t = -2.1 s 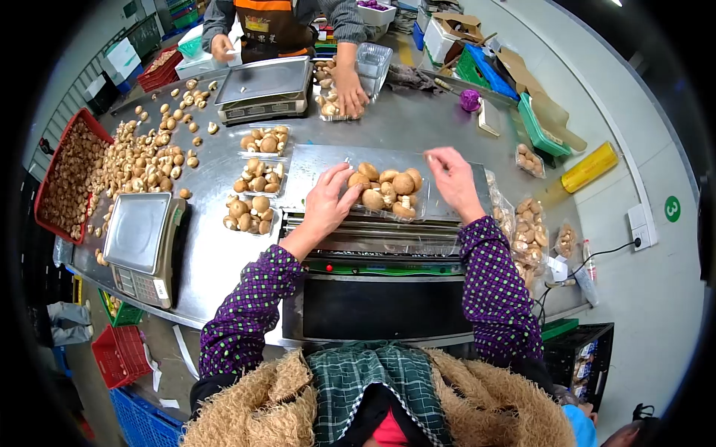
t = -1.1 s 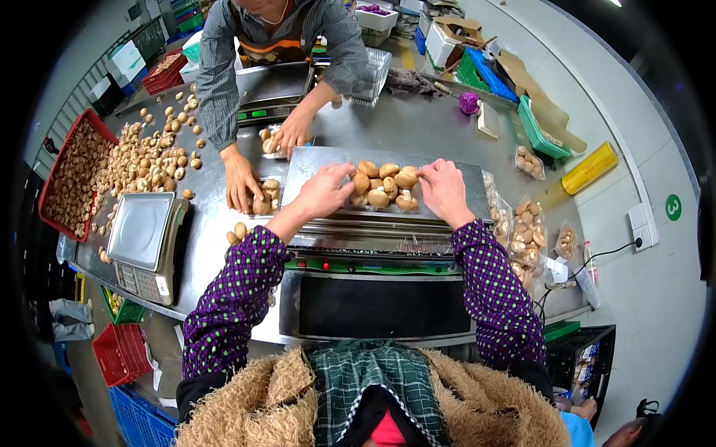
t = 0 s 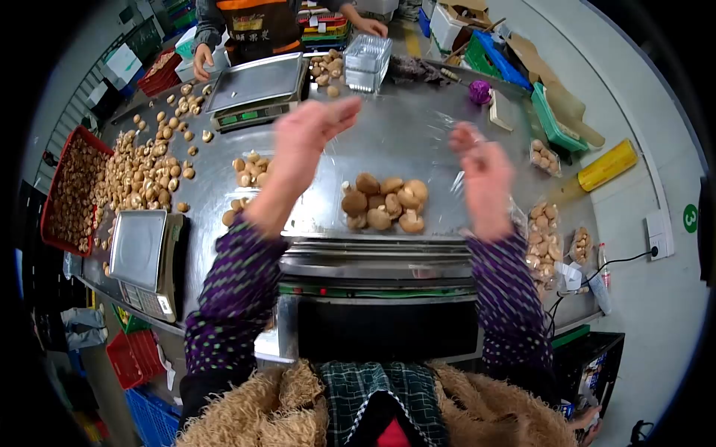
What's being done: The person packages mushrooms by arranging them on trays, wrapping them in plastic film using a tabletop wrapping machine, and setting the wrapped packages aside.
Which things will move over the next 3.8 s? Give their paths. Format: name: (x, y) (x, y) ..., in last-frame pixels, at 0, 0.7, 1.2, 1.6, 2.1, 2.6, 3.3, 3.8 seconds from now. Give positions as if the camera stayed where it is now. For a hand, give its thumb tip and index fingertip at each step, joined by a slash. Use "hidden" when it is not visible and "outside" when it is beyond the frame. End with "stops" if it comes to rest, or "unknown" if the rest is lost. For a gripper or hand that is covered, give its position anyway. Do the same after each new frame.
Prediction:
clear tray of brown mushrooms: (384, 205) (375, 339) (374, 316) (357, 344) (361, 386) (362, 368) (477, 243) (522, 173)
clear tray of brown mushrooms: (248, 311) (248, 311) (248, 311) (248, 311) (248, 311) (248, 311) (248, 311) (219, 333)
left hand: (325, 122)/(340, 137) (348, 330)/(343, 326) (296, 318)/(298, 316) (275, 329)/(281, 337) (347, 374)/(347, 368) (362, 347)/(385, 360) (211, 327)/(214, 325) (191, 344)/(196, 346)
right hand: (479, 154)/(471, 158) (417, 320)/(410, 310) (448, 323)/(441, 323) (458, 334)/(457, 338) (389, 396)/(368, 386) (430, 373)/(420, 363) (493, 260)/(490, 252) (227, 332)/(232, 311)

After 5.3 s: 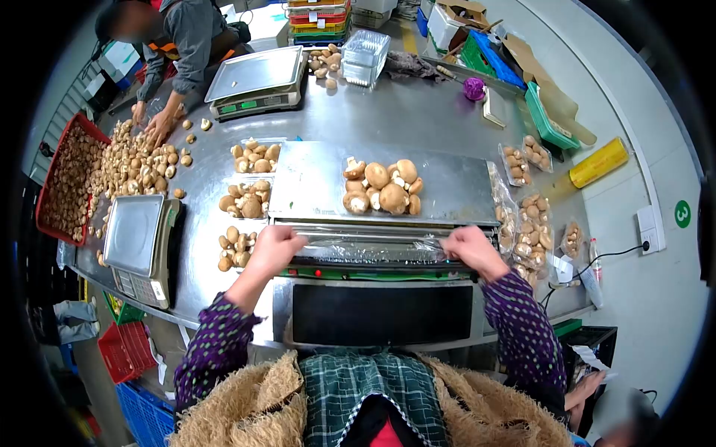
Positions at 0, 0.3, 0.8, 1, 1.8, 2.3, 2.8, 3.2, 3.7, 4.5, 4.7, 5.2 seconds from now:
clear tray of brown mushrooms: (383, 187) (383, 187) (385, 192) (383, 281) (353, 312) (364, 359) outside (370, 378) (532, 225) (570, 208) stops
clear tray of brown mushrooms: (237, 248) (237, 248) (237, 248) (237, 248) (237, 248) (237, 248) (237, 248) (237, 248) (245, 252) (311, 194) (373, 205) (378, 209)
left hand: (301, 238)/(296, 248) (266, 131)/(288, 141) (351, 163)/(349, 180) (349, 265)/(339, 267) (269, 291)/(276, 296) (343, 368)/(333, 359) outside/(462, 445) (357, 310)/(360, 315) (213, 260)/(218, 259) (268, 199)/(275, 193) (330, 200)/(335, 197) (352, 221)/(342, 198)
right hand: (441, 240)/(449, 252) (520, 152)/(517, 162) (424, 167)/(419, 172) (432, 265)/(424, 254) (435, 299)/(428, 304) (399, 371)/(406, 365) (369, 398)/(356, 387) (420, 350)/(410, 343) (552, 222)/(539, 225) (319, 191)/(322, 162) (351, 196)/(362, 180) (369, 191)/(370, 182)

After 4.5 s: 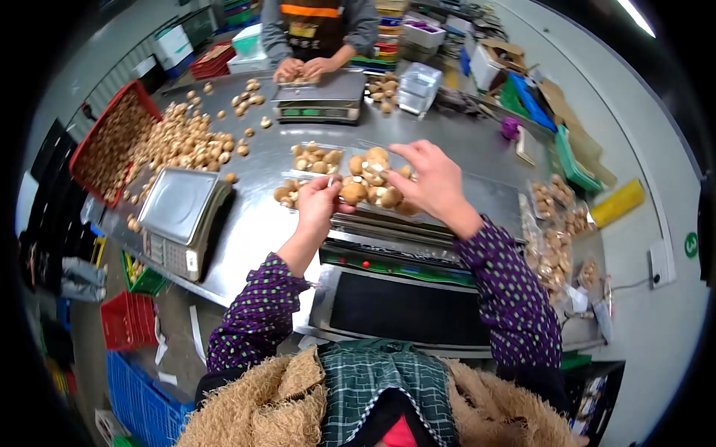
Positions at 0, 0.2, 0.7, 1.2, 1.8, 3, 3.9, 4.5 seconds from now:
clear tray of brown mushrooms: (377, 181) (420, 204) (425, 206) (427, 205) (423, 195) stops
left hand: (338, 181)/(343, 179) (387, 193)/(390, 193) (405, 210)/(400, 190) (415, 201)/(408, 186) (407, 189)/(400, 180) (399, 193)/(393, 187) (408, 195)/(410, 186) (407, 196)/(409, 186)
right hand: (392, 171)/(397, 151) (407, 190)/(415, 180) (422, 187)/(423, 182) (440, 185)/(438, 191) (438, 205)/(441, 187) (448, 202)/(452, 200) (457, 195)/(453, 186) (454, 186)/(450, 178)

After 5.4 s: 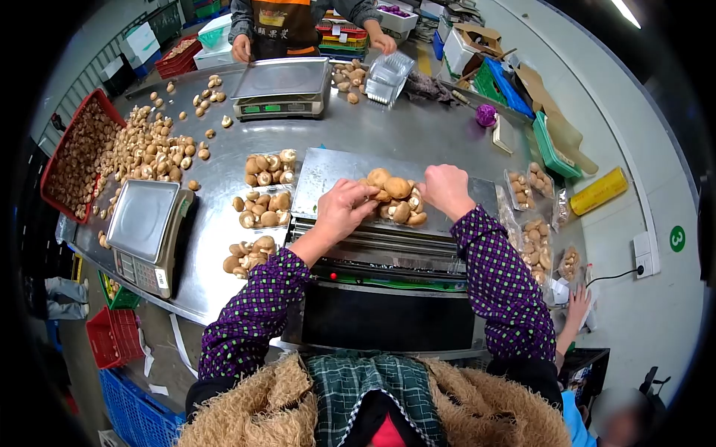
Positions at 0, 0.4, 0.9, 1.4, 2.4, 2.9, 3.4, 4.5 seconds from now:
clear tray of brown mushrooms: (394, 198) (394, 198) (393, 198) (392, 198) (392, 198) (394, 199) (394, 199) (379, 341)
left hand: (373, 203)/(375, 191) (373, 204)/(376, 192) (372, 204)/(376, 194) (370, 205)/(375, 194) (363, 203)/(367, 191) (341, 207)/(337, 207) (302, 266)/(295, 282) (349, 328)/(343, 324)
right hand: (425, 186)/(434, 184) (428, 191)/(434, 188) (426, 190)/(434, 190) (417, 188)/(423, 186) (430, 192)/(430, 189) (439, 228)/(440, 223) (464, 281)/(468, 296) (415, 324)/(411, 317)

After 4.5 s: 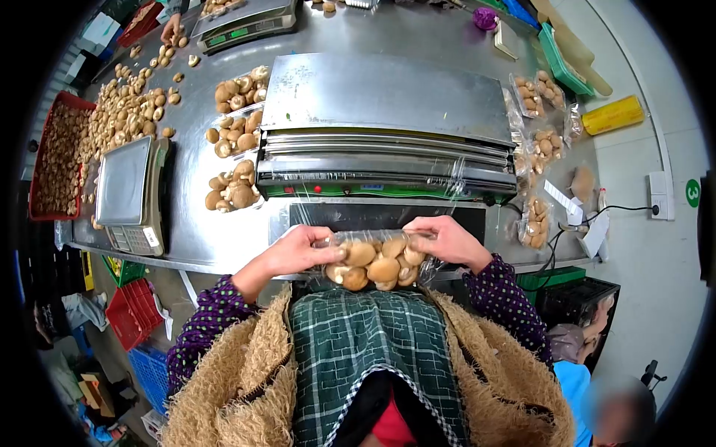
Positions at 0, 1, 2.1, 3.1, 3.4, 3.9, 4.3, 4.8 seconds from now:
clear tray of brown mushrooms: (376, 261) (351, 286) (529, 168) (542, 171) stops
clear tray of brown mushrooms: (232, 188) (232, 188) (232, 188) (200, 192) (239, 146) (351, 94) (359, 97) (368, 95)
left hand: (337, 250)/(332, 245) (307, 295)/(309, 294) (250, 212)/(271, 212) (162, 226)/(170, 222) (178, 174)/(190, 170) (306, 96)/(315, 97) (322, 112)/(325, 107) (321, 104)/(315, 87)
right hand: (416, 240)/(412, 231) (408, 289)/(406, 293) (557, 191)/(542, 177) (267, 207)/(255, 190) (273, 123)/(250, 104) (355, 78)/(349, 66) (369, 97)/(368, 86) (378, 83)/(376, 61)

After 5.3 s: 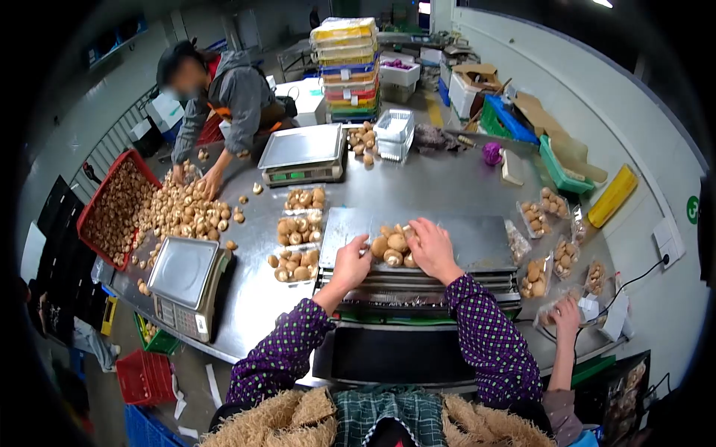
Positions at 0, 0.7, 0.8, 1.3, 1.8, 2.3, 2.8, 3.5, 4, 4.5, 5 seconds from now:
clear tray of brown mushrooms: (397, 246) (405, 246) (405, 246) (405, 246) (409, 276) (387, 343) (390, 341) (390, 395) (389, 407) (405, 379) (558, 271)
left hand: (368, 252)/(365, 235) (347, 282)/(338, 286) (339, 291)/(336, 299) (374, 199)/(375, 210) (377, 269)/(376, 272) (330, 324)/(323, 328) (316, 333)/(318, 346) (361, 396)/(361, 395) (395, 394)/(420, 384) (383, 342)/(394, 357) (366, 349)/(374, 356)
right hand: (411, 236)/(414, 221) (462, 286)/(471, 294) (471, 295)/(475, 305) (436, 203)/(433, 208) (436, 261)/(432, 261) (463, 327)/(458, 342) (460, 345)/(456, 354) (419, 410)/(424, 407) (374, 404)/(363, 403) (443, 370)/(435, 359) (570, 284)/(560, 280)

